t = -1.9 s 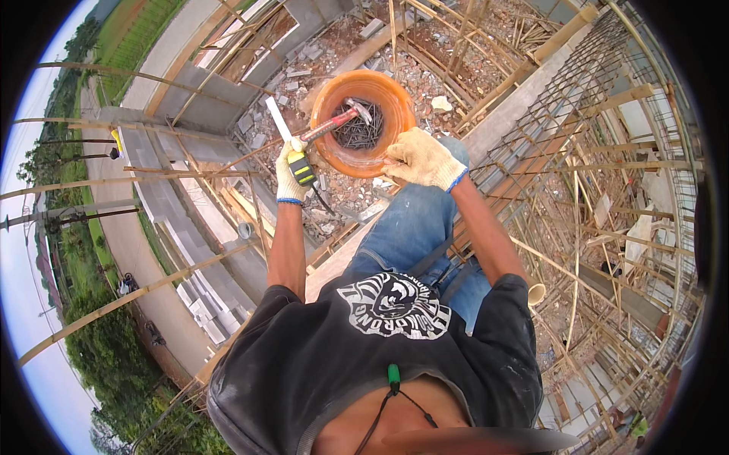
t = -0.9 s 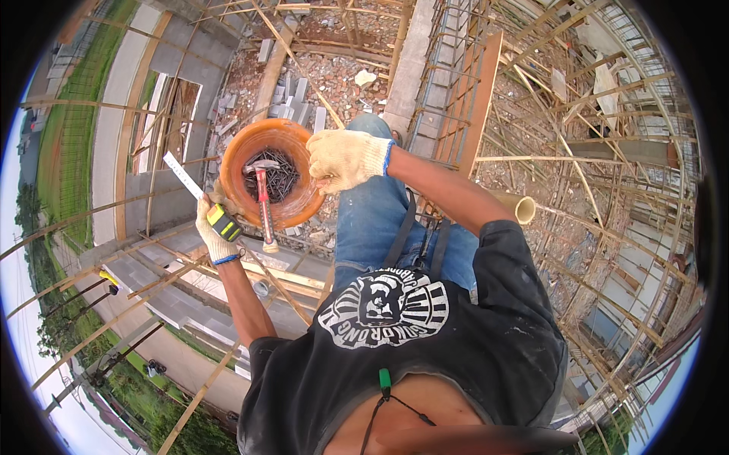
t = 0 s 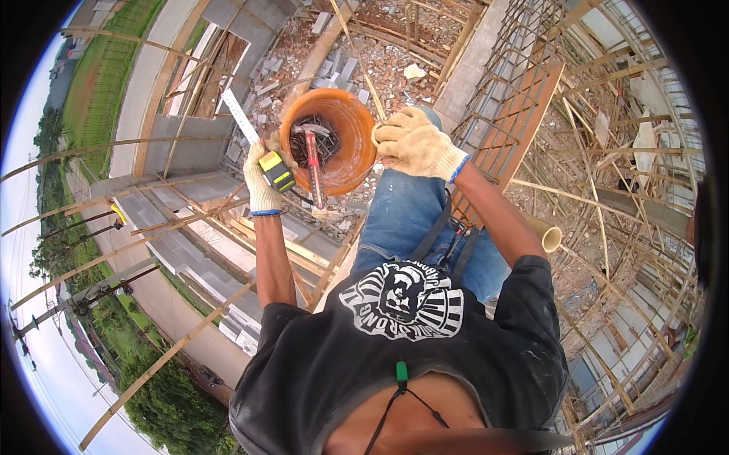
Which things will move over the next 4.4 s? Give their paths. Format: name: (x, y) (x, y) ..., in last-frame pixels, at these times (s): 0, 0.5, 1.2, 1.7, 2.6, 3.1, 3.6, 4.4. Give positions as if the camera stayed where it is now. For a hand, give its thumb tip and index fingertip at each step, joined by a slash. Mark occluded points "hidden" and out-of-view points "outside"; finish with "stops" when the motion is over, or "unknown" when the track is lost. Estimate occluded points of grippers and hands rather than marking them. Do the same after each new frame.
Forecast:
black and yellow tape measure: (277, 172) (287, 174) (292, 172) (288, 151) (283, 133) (255, 142) (375, 198) (473, 189)
long reddish plywood board: (515, 131) (515, 131) (515, 131) (515, 131) (515, 131) (519, 143) (515, 134) (506, 115)
left hand: (256, 141)/(268, 144) (262, 140)/(280, 148) (265, 141)/(284, 139) (268, 117)/(279, 120) (271, 104)/(280, 108) (237, 114)/(256, 110) (374, 123)/(383, 146) (486, 160)/(481, 170)
right hand: (388, 166)/(386, 154) (401, 160)/(398, 148) (401, 165)/(404, 156) (399, 162)/(401, 152) (449, 171)/(457, 151) (512, 183)/(526, 193) (493, 180)/(505, 192) (468, 178)/(471, 179)

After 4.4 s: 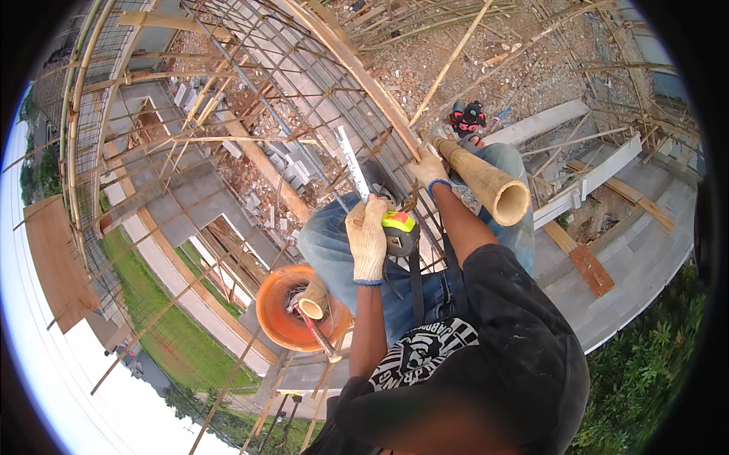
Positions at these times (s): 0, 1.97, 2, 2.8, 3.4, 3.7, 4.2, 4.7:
black and yellow tape measure: (399, 232) (387, 241) (388, 241) (403, 229) (405, 243) (401, 246) (397, 255) (396, 250)
long reddish plywood board: (361, 75) (379, 91) (379, 91) (379, 83) (379, 94) (372, 93) (375, 87) (383, 91)
left hand: (376, 198)/(386, 205) (365, 209)/(369, 211) (365, 209)/(369, 212) (377, 201)/(382, 201) (383, 214)/(387, 211) (376, 217)/(380, 217) (375, 225)/(380, 229) (387, 211)/(395, 226)
right hand: (412, 161)/(417, 153) (422, 170)/(423, 159) (422, 171)/(423, 160) (429, 174)/(428, 159) (432, 175)/(433, 160) (426, 182)/(425, 160) (420, 176)/(420, 159) (431, 165)/(429, 150)

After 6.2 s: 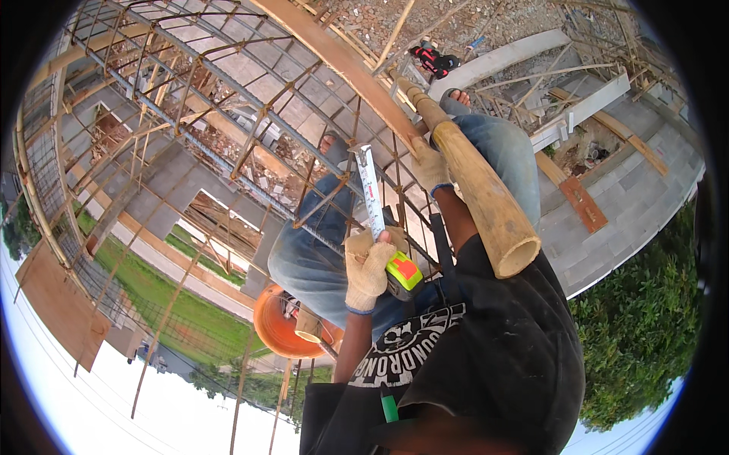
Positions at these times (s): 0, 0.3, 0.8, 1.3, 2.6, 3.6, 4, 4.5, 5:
black and yellow tape measure: (402, 275) (406, 279) (408, 274) (410, 269) (407, 259) (428, 126) (445, 101) (441, 99) (427, 112)
long reddish plywood board: (347, 66) (350, 68) (353, 71) (350, 68) (343, 54) (336, 76) stops
left hand: (389, 240)/(393, 242) (387, 249)/(395, 249) (392, 246)/(399, 242) (394, 242)/(403, 238) (390, 217)/(400, 222) (394, 115)/(412, 105) (407, 88)/(423, 82) (369, 79)/(384, 75) (366, 90)/(385, 84)
right hand: (413, 151)/(410, 137) (413, 155)/(412, 135) (413, 152)/(411, 130) (412, 153)/(411, 130) (400, 148)/(411, 126) (479, 227)/(465, 105) (445, 136)/(439, 88) (430, 137)/(412, 94) (416, 148)/(400, 99)

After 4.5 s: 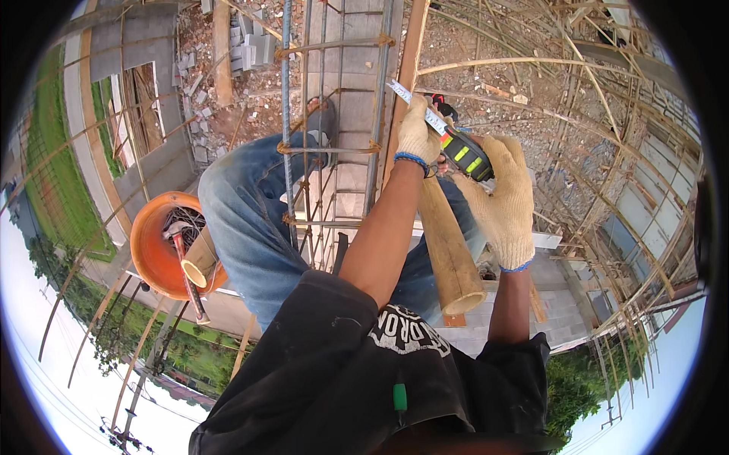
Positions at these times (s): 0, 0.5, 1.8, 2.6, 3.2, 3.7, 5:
black and yellow tape measure: (467, 156) (438, 153) (502, 192) (458, 202) (500, 193) (530, 226) (560, 304)
left hand: (416, 93)/(429, 101) (396, 96)/(414, 106) (403, 95)/(417, 103) (429, 122)/(439, 132) (447, 118)/(457, 127) (438, 112)/(448, 119) (429, 115)/(443, 120)
right hand: (457, 175)/(476, 140) (429, 172)/(448, 132) (461, 219)/(472, 152) (447, 182)/(452, 167) (465, 164)/(481, 175) (504, 166)/(501, 190) (548, 261)/(547, 271)

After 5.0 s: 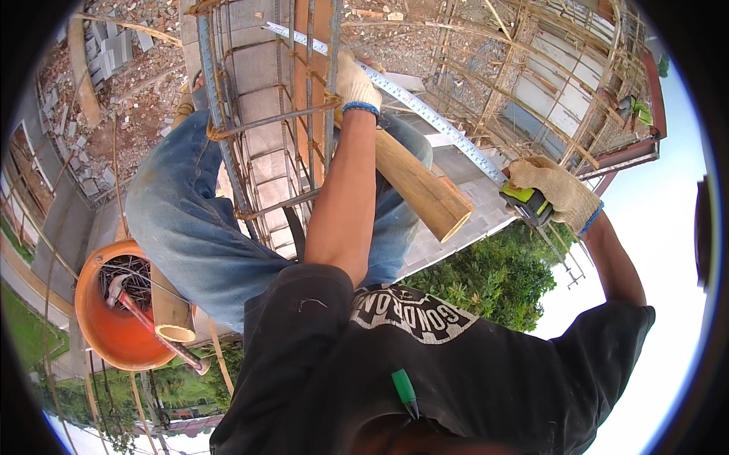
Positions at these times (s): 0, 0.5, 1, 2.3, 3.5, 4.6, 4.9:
black and yellow tape measure: (527, 202) (519, 205) (519, 203) (447, 176) (414, 163) (319, 145) (318, 134)
left hand: (344, 52)/(358, 54) (343, 54)/(355, 57) (345, 54)/(355, 57) (396, 179)/(390, 168) (419, 214)/(466, 93) (418, 108)/(382, 14) (328, 46)/(306, 4)
right hand: (511, 170)/(504, 176) (498, 178)/(499, 185) (496, 177)/(498, 183) (503, 116)/(442, 116) (469, 96)/(382, 79) (292, 104)/(336, 43) (325, 86)/(358, 60)

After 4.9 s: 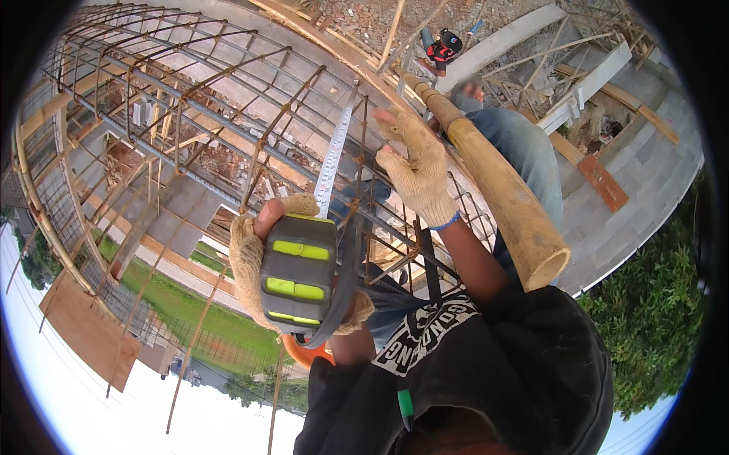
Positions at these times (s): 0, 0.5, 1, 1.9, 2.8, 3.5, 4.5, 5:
black and yellow tape measure: (301, 274) (271, 280) (309, 304) (368, 258) (404, 259) (404, 251) (408, 261) (405, 259)
long reddish plywood board: (359, 68) (355, 65) (355, 66) (360, 78) (362, 83) (364, 81) (356, 84) (355, 82)
left hand: (263, 244)/(259, 199) (253, 270)/(254, 224) (269, 303)/(278, 244) (403, 287)/(420, 298) (443, 272)/(446, 291) (434, 266)/(439, 276) (427, 274)/(440, 282) (427, 273)/(435, 284)
right hand: (386, 155)/(397, 111) (406, 120)/(407, 111) (402, 127)/(402, 120) (405, 137)/(402, 124) (404, 137)/(402, 124) (408, 135)/(404, 122) (401, 138)/(399, 125) (405, 140)/(403, 127)

